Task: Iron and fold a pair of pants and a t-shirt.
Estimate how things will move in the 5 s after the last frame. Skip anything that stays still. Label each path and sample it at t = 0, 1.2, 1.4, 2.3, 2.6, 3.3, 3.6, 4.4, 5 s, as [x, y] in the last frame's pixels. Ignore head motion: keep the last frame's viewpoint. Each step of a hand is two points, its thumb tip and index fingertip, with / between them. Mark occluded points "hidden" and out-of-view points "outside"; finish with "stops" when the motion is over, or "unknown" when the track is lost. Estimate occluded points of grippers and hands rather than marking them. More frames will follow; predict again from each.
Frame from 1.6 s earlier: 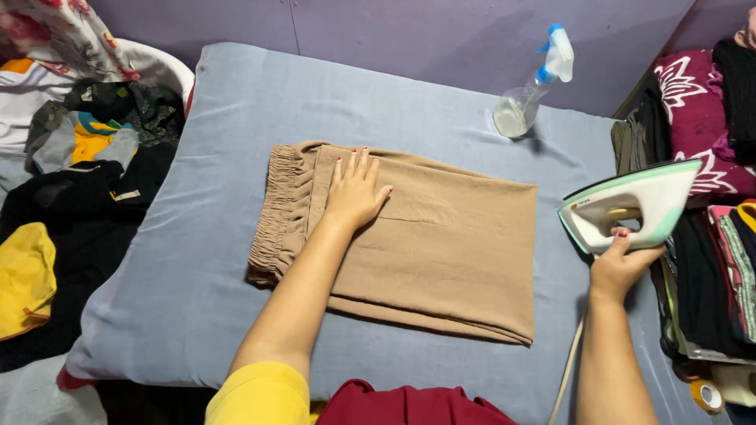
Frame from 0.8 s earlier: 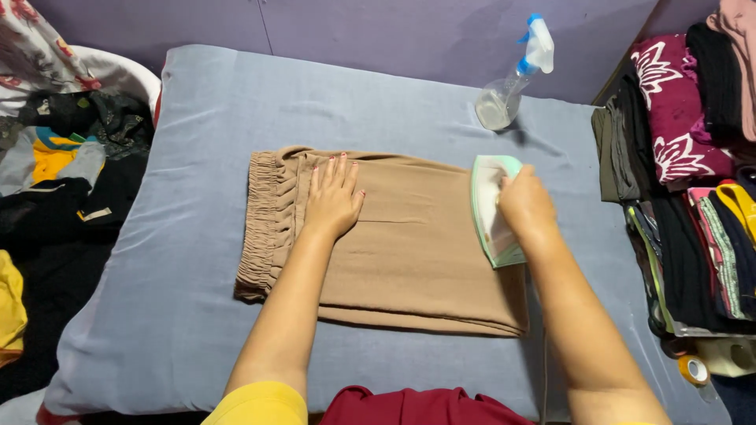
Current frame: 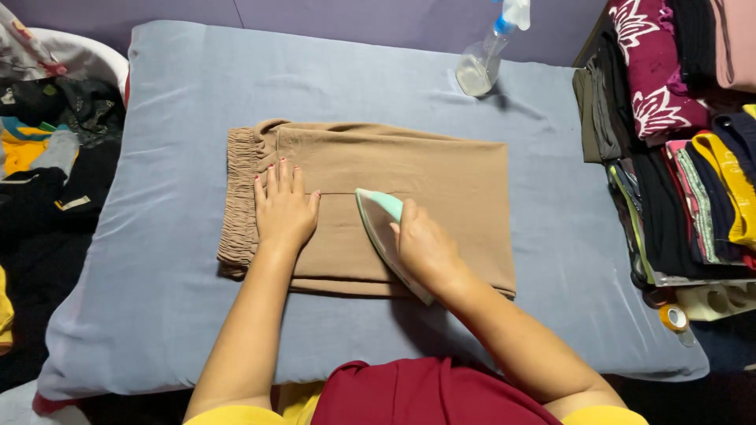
white and mint green iron: [393, 242] [545, 163] [568, 109] [580, 102] stops
clear spray bottle with blue and white nozzle: [489, 50] [489, 50] [489, 50] [489, 50] [489, 50] [489, 50] [489, 50] [491, 51] [506, 227]
left hand: [317, 194]/[294, 167] [419, 200]/[397, 165] [419, 199]/[396, 164] [422, 185]/[400, 154] [436, 218]/[414, 184] [377, 193]/[341, 166] [371, 193]/[336, 167] [403, 203]/[387, 172] [356, 201]/[327, 176]
right hand: [400, 222]/[415, 213] [545, 140]/[567, 139] [582, 105]/[600, 100] [525, 198]/[543, 183] [497, 226]/[516, 212] [499, 220]/[517, 214] [498, 94]/[524, 72] [496, 33]/[517, 10] [486, 219]/[482, 191]

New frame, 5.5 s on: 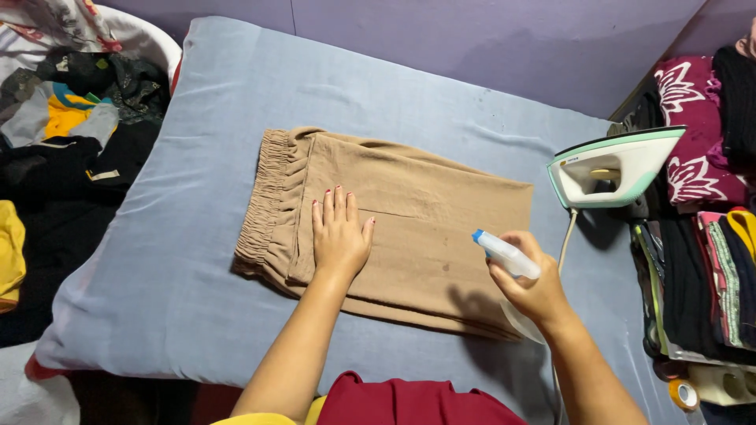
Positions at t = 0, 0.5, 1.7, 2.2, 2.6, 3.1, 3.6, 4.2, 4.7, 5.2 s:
white and mint green iron: [611, 169] [611, 169] [591, 171] [436, 212] [475, 227] [453, 204] [529, 212] [494, 261] [460, 326] [468, 225]
clear spray bottle with blue and white nozzle: [517, 283] [523, 105] [525, 88] stops
left hand: [371, 222]/[348, 193] [370, 220]/[349, 191] [374, 188]/[356, 159] [368, 188]/[354, 158] [369, 188]/[355, 157] [383, 195]/[352, 157] [378, 191]/[353, 157] [375, 192]/[353, 158] [425, 212]/[409, 177] [404, 214]/[385, 181]
right hand: [494, 265]/[502, 244] [537, 82]/[550, 68] [608, 184]/[619, 180] [435, 203]/[458, 196] [476, 212]/[505, 211] [458, 184]/[482, 184] [531, 185]/[559, 195] [497, 240]/[522, 244] [472, 326]/[496, 321] [470, 210]/[495, 210]

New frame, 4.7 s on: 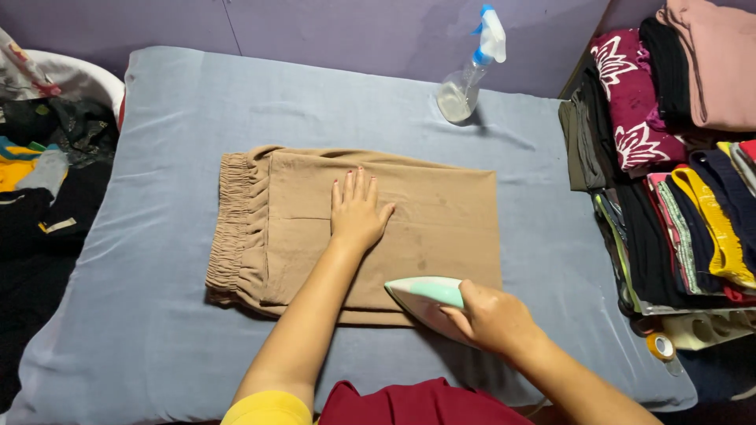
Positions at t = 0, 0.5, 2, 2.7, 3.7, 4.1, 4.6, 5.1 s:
white and mint green iron: [435, 305] [430, 210] [576, 181] stops
left hand: [391, 204]/[371, 173] [371, 209]/[348, 180] [469, 291]/[464, 262] [486, 176]/[482, 171] [489, 156]/[489, 154] [504, 153]/[491, 149] [443, 228]/[417, 192] [442, 219]/[430, 188]
right hand: [449, 303]/[471, 295] [432, 194]/[455, 191] [520, 314]/[518, 305] [520, 320]/[521, 314] [520, 317]/[523, 309] [513, 315]/[524, 300] [508, 271]/[517, 257] [479, 228]/[474, 204]

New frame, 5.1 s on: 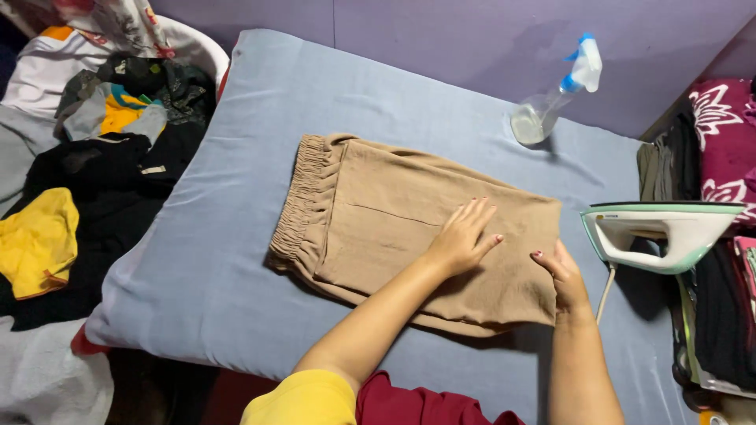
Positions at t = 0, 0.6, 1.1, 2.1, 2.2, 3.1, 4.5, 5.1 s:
tan pants: [416, 238] [356, 202] [349, 213] [469, 264] [481, 277] stops
white and mint green iron: [656, 234] [656, 234] [656, 234] [656, 234] [656, 234] [656, 234] [571, 264] [553, 308]
left hand: [498, 235]/[490, 203] [282, 150]/[325, 149] [282, 175]/[274, 162] [431, 213]/[425, 196] [448, 223]/[443, 206] [485, 254]/[469, 210] [483, 267]/[464, 217] [489, 317]/[468, 255]
right hand: [534, 253]/[533, 228] [305, 216]/[306, 180] [381, 191]/[381, 178] [530, 287]/[537, 274] [542, 315]/[546, 305] [572, 249]/[593, 237] [587, 239]/[609, 244] [564, 299]/[587, 297]

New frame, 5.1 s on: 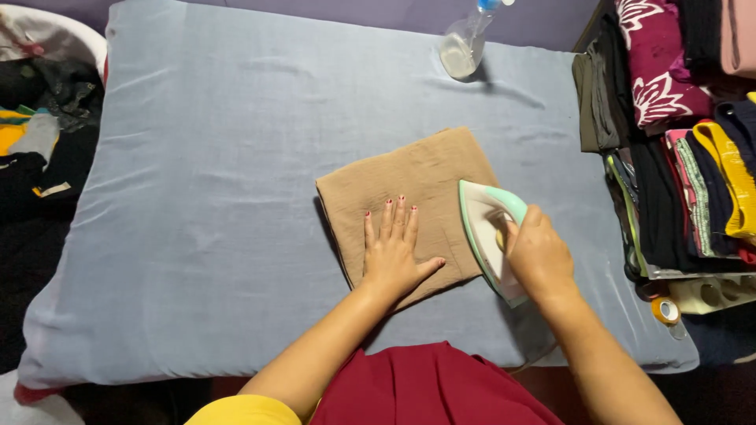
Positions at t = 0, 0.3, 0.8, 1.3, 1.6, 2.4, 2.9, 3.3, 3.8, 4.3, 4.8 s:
tan pants: [409, 218] [409, 218] [409, 218] [409, 218] [409, 218] [409, 218] [409, 218] [421, 230] [426, 226] [392, 140] [387, 172]
white and mint green iron: [496, 238] [543, 232] [399, 270] [418, 318] [444, 229] [587, 123] [586, 170] [594, 168] stops
left hand: [442, 262]/[410, 207] [434, 256]/[398, 203] [346, 181]/[329, 180] [346, 180]/[331, 185] [377, 189]/[350, 161] [377, 177]/[351, 160] [373, 195]/[348, 175] [375, 200]/[350, 184] [374, 205]/[361, 190] [359, 185]/[367, 159] [393, 245]/[377, 200]
right hand: [507, 227]/[527, 220] [555, 214]/[579, 216] [427, 265]/[431, 248] [417, 333]/[441, 316] [463, 215]/[483, 206] [604, 129]/[614, 129] [588, 208]/[610, 201] [462, 157]/[449, 131] [472, 147]/[465, 131] [493, 177]/[495, 167] [456, 221]/[452, 194]

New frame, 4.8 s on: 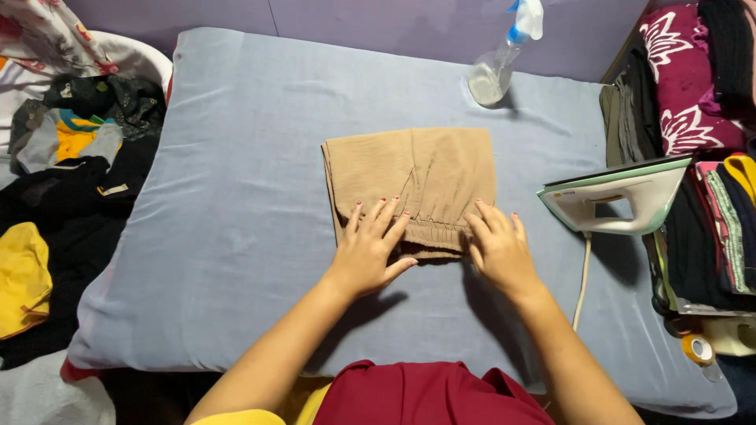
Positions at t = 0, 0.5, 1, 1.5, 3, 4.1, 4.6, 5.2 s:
tan pants: [411, 192] [408, 202] [408, 202] [408, 202] [408, 202] [408, 202] [400, 200] [431, 203]
white and mint green iron: [614, 197] [614, 197] [558, 178] [474, 183] [460, 159] [576, 73] [579, 79] [579, 79]
left hand: [412, 262]/[400, 218] [458, 262]/[443, 214] [473, 249]/[466, 211] [436, 222]/[423, 181] [370, 176]/[342, 145] [354, 197]/[320, 202] [358, 195]/[327, 191] [391, 186]/[388, 163]
right hand: [476, 245]/[473, 218] [583, 244]/[612, 237] [588, 166]/[604, 158] [481, 153]/[498, 154] [461, 128]/[478, 126] [574, 93]/[601, 90] [473, 189]/[495, 183] [512, 184]/[507, 167]

